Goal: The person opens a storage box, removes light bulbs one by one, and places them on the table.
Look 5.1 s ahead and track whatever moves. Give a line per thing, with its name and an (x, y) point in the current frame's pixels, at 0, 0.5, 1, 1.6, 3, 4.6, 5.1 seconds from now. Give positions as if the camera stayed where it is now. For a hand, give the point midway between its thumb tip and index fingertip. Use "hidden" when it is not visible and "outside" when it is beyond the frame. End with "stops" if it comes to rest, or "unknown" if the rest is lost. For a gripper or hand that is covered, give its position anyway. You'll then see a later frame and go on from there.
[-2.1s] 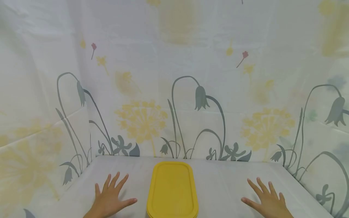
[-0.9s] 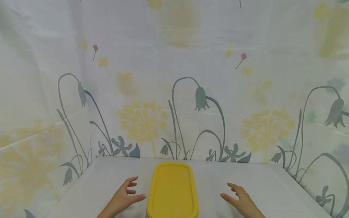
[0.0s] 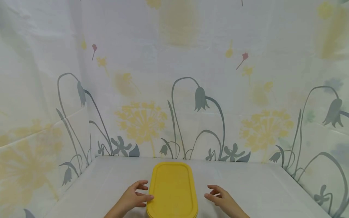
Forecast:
yellow plastic box lid: (172, 190) (172, 191) (172, 191) (172, 186) (144, 171) (106, 191) (110, 198)
left hand: (152, 187) (155, 190) (155, 190) (155, 184) (126, 172) unknown
right hand: (207, 189) (197, 191) (195, 193) (195, 190) (168, 176) (127, 202) (128, 209)

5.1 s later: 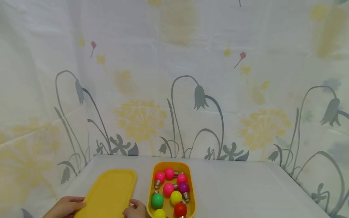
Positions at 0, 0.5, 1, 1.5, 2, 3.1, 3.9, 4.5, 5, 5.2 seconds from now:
pink light bulb: (159, 179) (159, 179) (159, 179) (159, 179) (159, 179) (162, 180) (165, 177) (179, 171) (192, 169) (196, 170)
left hand: (90, 201) (101, 188) (141, 182) (153, 189) (157, 190) stops
right hand: (127, 207) (128, 189) (146, 167) (162, 164) (166, 170) (164, 179) (167, 175) (181, 168) (195, 167) (199, 167)

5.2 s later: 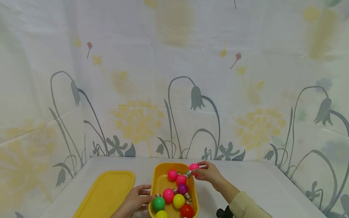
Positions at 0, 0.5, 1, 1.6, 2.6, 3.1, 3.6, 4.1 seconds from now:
pink light bulb: (193, 170) (201, 171) (207, 176) (210, 179) stops
right hand: (196, 167) (205, 168) (210, 173) (213, 177) (217, 174) (214, 168) (205, 164) (196, 162)

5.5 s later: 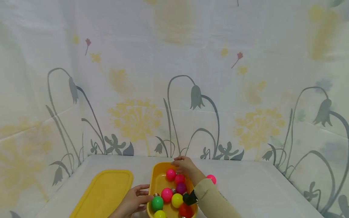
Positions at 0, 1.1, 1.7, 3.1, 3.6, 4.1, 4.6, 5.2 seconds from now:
pink light bulb: (171, 174) (160, 178) (159, 180) (175, 170) (184, 170) (191, 173) (200, 180) (211, 188)
right hand: (175, 161) (162, 174) (161, 178) (176, 167) (185, 168) (193, 171) (201, 177) (212, 185)

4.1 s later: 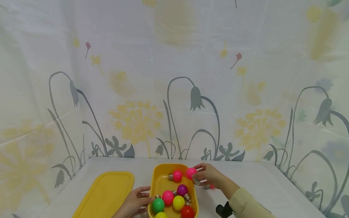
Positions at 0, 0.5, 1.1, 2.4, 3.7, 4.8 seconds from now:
pink light bulb: (192, 174) (201, 181) (212, 189) (224, 184) stops
right hand: (194, 172) (202, 178) (213, 186) (226, 180) (226, 175) (208, 164)

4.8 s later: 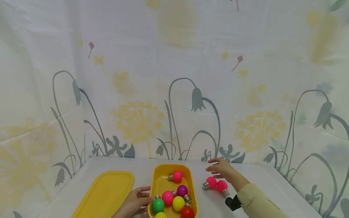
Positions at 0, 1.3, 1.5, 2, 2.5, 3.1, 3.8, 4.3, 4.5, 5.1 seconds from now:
pink light bulb: (177, 176) (177, 176) (177, 176) (162, 182) (159, 185) (159, 182) (168, 179) (181, 180) (185, 181) (198, 184)
right hand: (208, 165) (176, 164) (176, 166) (169, 174) (161, 184) (160, 180) (171, 177) (182, 177) (187, 179) (199, 182)

